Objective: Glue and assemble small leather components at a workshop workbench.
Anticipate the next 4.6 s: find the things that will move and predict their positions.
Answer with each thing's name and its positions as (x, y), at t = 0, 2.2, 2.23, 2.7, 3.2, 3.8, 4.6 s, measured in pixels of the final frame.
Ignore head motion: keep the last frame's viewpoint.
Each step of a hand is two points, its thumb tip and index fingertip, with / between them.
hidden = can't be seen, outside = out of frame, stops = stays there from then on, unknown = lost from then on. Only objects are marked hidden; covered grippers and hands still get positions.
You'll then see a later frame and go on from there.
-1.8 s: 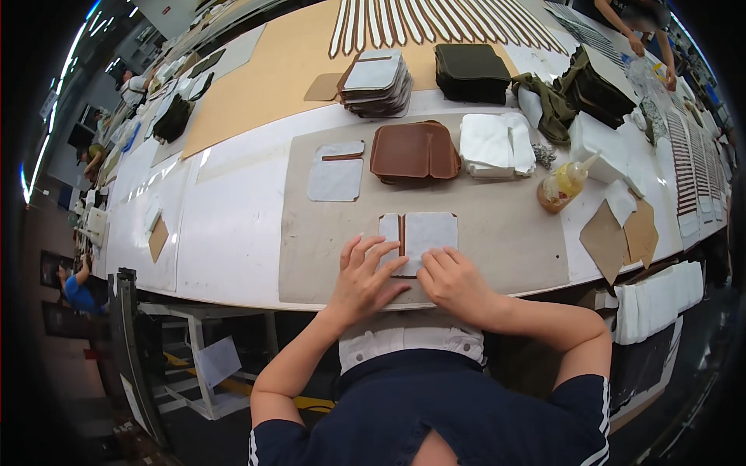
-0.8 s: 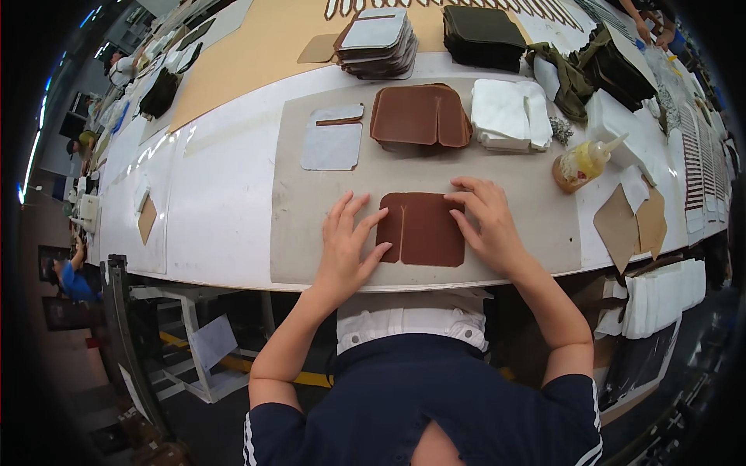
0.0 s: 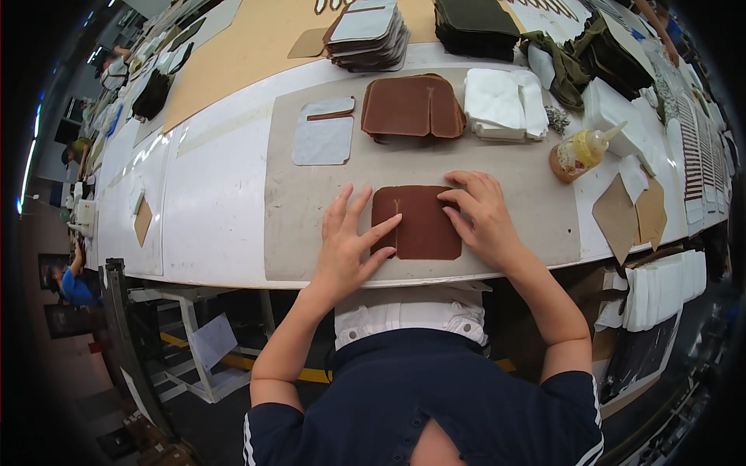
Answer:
brown leather panel with grey lining: (416, 223) (416, 222) (416, 222) (416, 223) (416, 223) (414, 224) (399, 205)
left hand: (392, 249)/(399, 218) (388, 238)/(385, 202) (385, 235)/(383, 203) (373, 226)/(379, 207) (371, 224)/(377, 206) (369, 221)/(374, 203) (381, 221)/(375, 213)
right hand: (453, 210)/(449, 197) (449, 214)/(446, 199) (450, 214)/(446, 199) (450, 214)/(446, 199) (450, 214)/(446, 199) (416, 203)/(405, 176) (400, 173)/(406, 167)

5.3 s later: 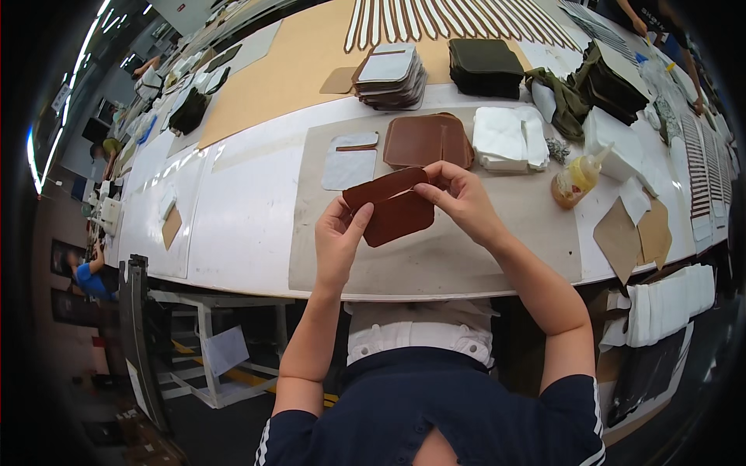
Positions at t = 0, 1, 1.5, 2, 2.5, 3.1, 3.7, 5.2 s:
brown leather panel with grey lining: (390, 206) (352, 206) (335, 232) (332, 241) (332, 241) (332, 241) (336, 243) (281, 122)
left hand: (372, 205)/(371, 195) (329, 203)/(330, 198) (345, 259)/(337, 241) (285, 250)/(273, 241) (290, 257)/(281, 250) (292, 259)/(286, 252) (337, 226)/(330, 219) (286, 144)/(276, 134)
right hand: (419, 187)/(419, 185) (406, 202)/(400, 190) (398, 210)/(396, 208) (391, 218)/(408, 219) (398, 219)/(416, 232) (412, 227)/(416, 241) (416, 228)/(421, 232) (412, 235)/(418, 234)

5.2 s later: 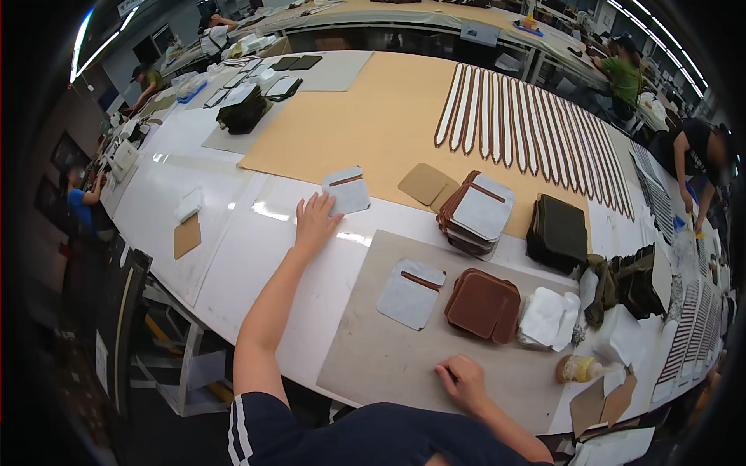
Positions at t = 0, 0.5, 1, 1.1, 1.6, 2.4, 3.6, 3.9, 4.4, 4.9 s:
brown leather panel with grey lining: (346, 191) (347, 192) (349, 193) (347, 192) (357, 186) (353, 196) (363, 197) stops
grey lined panel with slot: (410, 294) (410, 294) (410, 294) (410, 294) (410, 294) (410, 294) (411, 291) (410, 279) (408, 270) (408, 270)
left hand: (342, 214)/(334, 196) (337, 214)/(331, 196) (329, 186)/(321, 187) (334, 181)/(329, 182) (344, 170)/(341, 169) (343, 174)/(342, 174) (391, 275)/(384, 268) (393, 258)/(386, 254) (387, 283)/(387, 268) (427, 304)/(431, 290)
right hand: (439, 369)/(444, 369) (438, 368)/(443, 368) (436, 368)/(441, 369) (437, 368)/(442, 369) (436, 368)/(441, 369) (436, 368)/(441, 369) (436, 366)/(441, 367) (437, 364)/(441, 364) (466, 329)/(469, 314) (468, 337)/(469, 323)

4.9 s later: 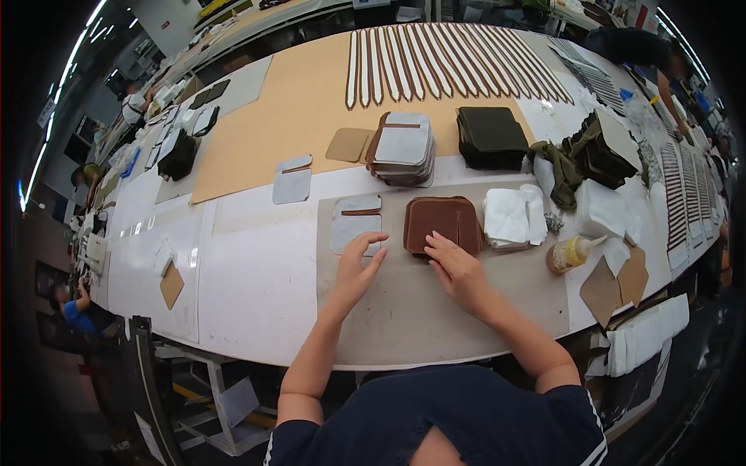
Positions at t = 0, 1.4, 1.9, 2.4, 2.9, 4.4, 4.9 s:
stack of brown leather panels: (442, 227) (430, 242) (428, 242) (430, 244) (427, 236) (429, 218) (428, 219)
left hand: (385, 249)/(385, 235) (410, 269)/(399, 249) (406, 280)/(386, 252) (419, 281)/(424, 275) (427, 276)/(439, 279) (398, 236)/(394, 217) (404, 259)/(404, 236)
right hand: (438, 264)/(433, 251) (450, 247)/(456, 222) (452, 230)/(460, 204) (411, 209)/(426, 206) (439, 225)/(437, 219) (456, 245)/(468, 211) (450, 242)/(445, 221)

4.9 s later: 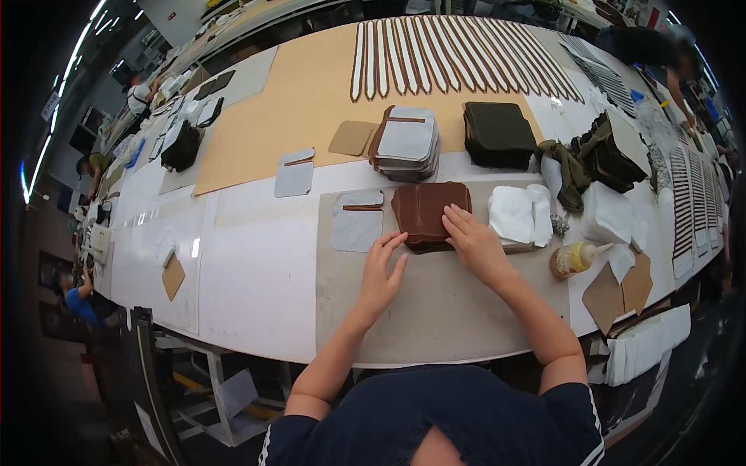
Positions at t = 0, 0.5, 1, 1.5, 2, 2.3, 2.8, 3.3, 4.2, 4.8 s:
brown leather panel: hidden (432, 209) (432, 206) (432, 223) (437, 289) stops
yellow glue squeeze bottle: (572, 259) (572, 259) (572, 259) (572, 259) (572, 259) (572, 259) (572, 259) (572, 259) (565, 271) (533, 287)
left hand: (406, 256)/(407, 233) (411, 262)/(417, 246) (396, 266)/(406, 260) (391, 265)/(398, 255) (409, 304)/(411, 280) (409, 308)/(412, 285) (416, 303)/(418, 278) (417, 301)/(424, 275) (426, 308)/(425, 277) (426, 310)/(430, 281)
right hand: (453, 239)/(449, 218) (457, 234)/(454, 221) (453, 231)/(450, 224) (459, 260)/(455, 254) (461, 320)/(453, 309) (460, 322)/(453, 312) (458, 321)/(452, 311) (493, 299)/(485, 292) (583, 283)/(587, 256) (528, 296)/(558, 271)

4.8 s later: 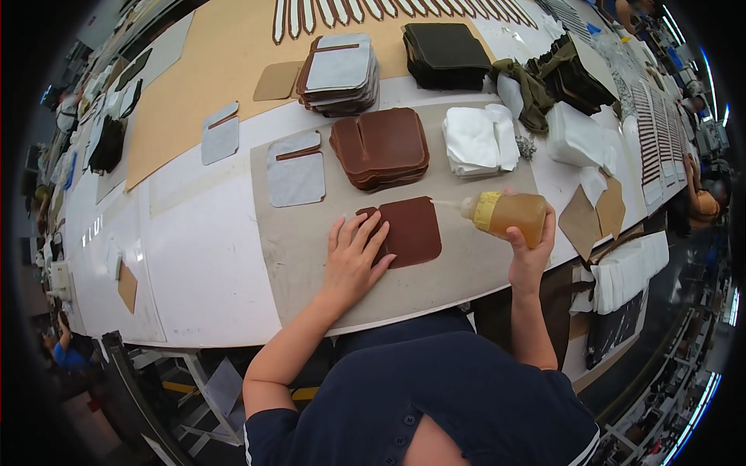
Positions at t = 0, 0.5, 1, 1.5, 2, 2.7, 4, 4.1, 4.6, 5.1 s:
yellow glue squeeze bottle: (507, 217) (502, 225) (497, 229) (497, 229) (497, 230) (493, 234) (446, 238) (446, 237) (458, 226) (535, 195)
right hand: (505, 227)/(532, 196) (499, 230)/(526, 211) (494, 234)/(524, 212) (493, 233)/(524, 213) (492, 236)/(523, 214) (482, 244)/(519, 218) (428, 258)/(469, 219) (432, 256)/(470, 216) (477, 230)/(478, 204) (567, 211)/(545, 176)

